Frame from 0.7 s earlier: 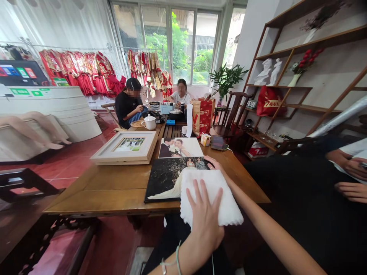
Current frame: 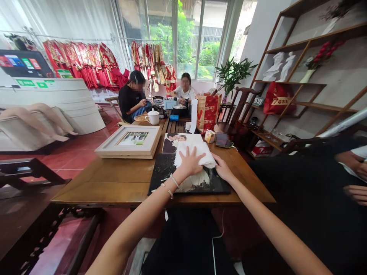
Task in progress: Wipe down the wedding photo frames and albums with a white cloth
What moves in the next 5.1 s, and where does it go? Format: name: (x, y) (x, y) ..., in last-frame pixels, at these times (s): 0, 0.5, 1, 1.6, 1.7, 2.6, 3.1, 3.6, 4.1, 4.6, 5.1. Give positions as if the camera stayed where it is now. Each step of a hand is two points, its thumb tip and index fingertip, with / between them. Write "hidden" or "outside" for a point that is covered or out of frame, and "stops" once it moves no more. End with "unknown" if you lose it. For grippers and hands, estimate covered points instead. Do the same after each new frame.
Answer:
white folded cloth: (194, 155) (189, 192) (173, 152) (165, 181) (168, 171) (164, 190) (178, 155) (185, 188) (195, 156) (207, 188) (174, 171)
left hand: (202, 167)/(205, 154) (194, 220)/(207, 190) (180, 161)/(184, 152) (161, 204)/(180, 182) (168, 186)/(181, 169) (158, 216)/(179, 187) (185, 166)/(188, 153) (189, 216)/(199, 184) (204, 169)/(204, 154) (217, 216)/(221, 186) (182, 184)/(187, 167)

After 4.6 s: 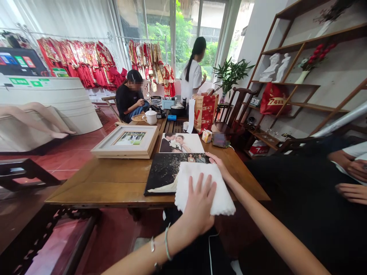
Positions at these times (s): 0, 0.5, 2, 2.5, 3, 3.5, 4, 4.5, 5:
white folded cloth: (202, 187) (170, 170) (165, 152) (158, 186) (163, 154) (158, 182) (163, 159) (163, 158) (168, 185)
left hand: (212, 214)/(217, 185) (178, 183)/(183, 167) (174, 159)/(177, 150) (156, 211)/(177, 184) (171, 161)/(174, 152) (162, 201)/(174, 179) (171, 168)/(175, 157) (170, 169)/(175, 156) (170, 211)/(184, 182)
right hand: (209, 158)/(204, 154) (205, 162)/(204, 153) stops

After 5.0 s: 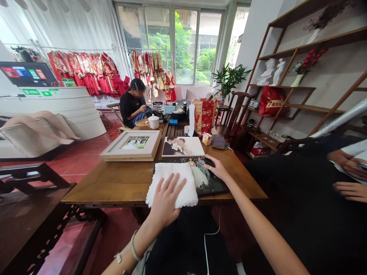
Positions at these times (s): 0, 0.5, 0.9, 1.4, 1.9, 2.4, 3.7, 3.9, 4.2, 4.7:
white folded cloth: (172, 183) (178, 166) (188, 170) (193, 158) (201, 186) (199, 173) (195, 188) (191, 170) (192, 157) (190, 186)
left hand: (174, 206)/(186, 180) (185, 179)/(189, 164) (193, 187)/(200, 169) (201, 170)/(203, 158) (211, 209)/(215, 185) (213, 189)/(208, 168) (201, 212)/(210, 188) (199, 186)/(204, 170) (200, 169)/(203, 157) (196, 209)/(205, 185)

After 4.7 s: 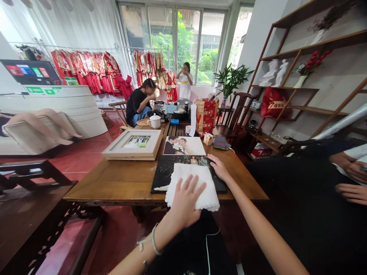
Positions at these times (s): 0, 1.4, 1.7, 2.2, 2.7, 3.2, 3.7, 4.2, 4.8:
white folded cloth: (192, 186) (175, 156) (171, 162) (163, 176) (170, 167) (170, 182) (172, 157) (169, 186) (171, 159)
left hand: (197, 209)/(206, 185) (184, 164)/(186, 154) (177, 173)/(184, 161) (167, 193)/(179, 175) (176, 179)/(183, 164) (176, 200)/(186, 179) (180, 166)/(183, 155) (178, 209)/(186, 185) (179, 169)/(183, 157)

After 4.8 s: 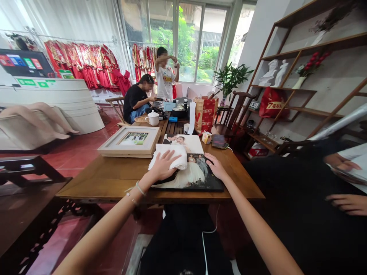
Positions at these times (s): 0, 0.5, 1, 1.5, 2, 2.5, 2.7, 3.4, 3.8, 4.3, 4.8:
white folded cloth: (169, 157) (172, 170) (183, 160) (192, 165) (196, 169) (197, 171) (194, 160) (193, 180) (191, 156) (186, 183) (184, 155)
left hand: (176, 167)/(180, 155) (179, 186)/(187, 170) (191, 174)/(194, 160) (202, 178)/(203, 163) (207, 185)/(207, 167) (210, 186)/(207, 169) (204, 172)/(204, 159) (202, 200)/(207, 180) (201, 167)/(203, 156) (193, 205)/(202, 182) (191, 167)/(194, 155)

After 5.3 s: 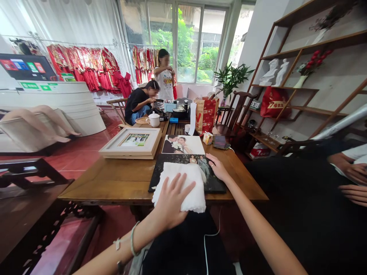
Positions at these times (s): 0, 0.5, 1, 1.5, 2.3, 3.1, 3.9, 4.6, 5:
white folded cloth: (180, 186) (177, 159) (169, 174) (169, 162) (162, 176) (169, 155) (172, 167) (182, 176) (185, 163)
left hand: (185, 211)/(195, 183) (185, 171)/(189, 158) (173, 192)/(184, 173) (176, 174)/(181, 161) (165, 195)/(176, 175) (175, 166)/(180, 155) (176, 182)/(184, 166) (188, 195)/(197, 175) (193, 177)/(197, 162)

